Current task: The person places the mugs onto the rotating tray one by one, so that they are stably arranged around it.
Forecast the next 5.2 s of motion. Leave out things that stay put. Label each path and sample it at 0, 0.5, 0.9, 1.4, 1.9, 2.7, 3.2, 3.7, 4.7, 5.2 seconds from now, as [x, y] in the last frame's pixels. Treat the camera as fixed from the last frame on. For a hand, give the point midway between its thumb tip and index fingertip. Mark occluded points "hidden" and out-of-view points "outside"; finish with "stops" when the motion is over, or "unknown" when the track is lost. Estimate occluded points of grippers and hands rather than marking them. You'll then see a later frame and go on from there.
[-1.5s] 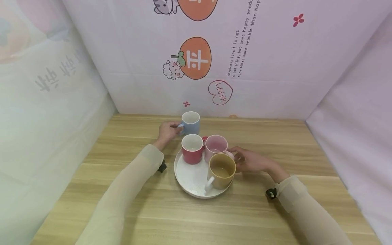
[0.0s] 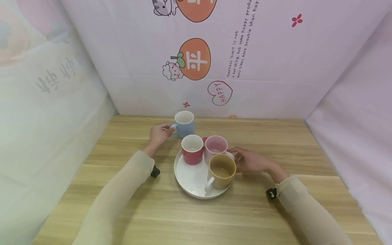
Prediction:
light blue mug: [184, 124] [180, 126] [177, 127] [174, 128] [171, 129] [167, 137] [164, 142] [166, 147] [179, 158] [188, 163]
left hand: [179, 126] [174, 128] [171, 129] [167, 132] [165, 133] [158, 141] [156, 145] [156, 152] [168, 160] [178, 166]

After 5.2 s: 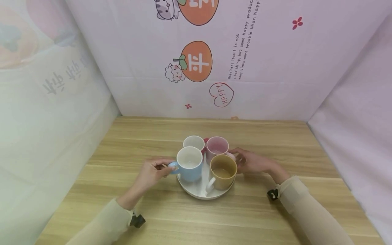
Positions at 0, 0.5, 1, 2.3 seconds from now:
light blue mug: [190, 163] [195, 167] [197, 169] [198, 169]
left hand: [179, 166] [185, 169] stops

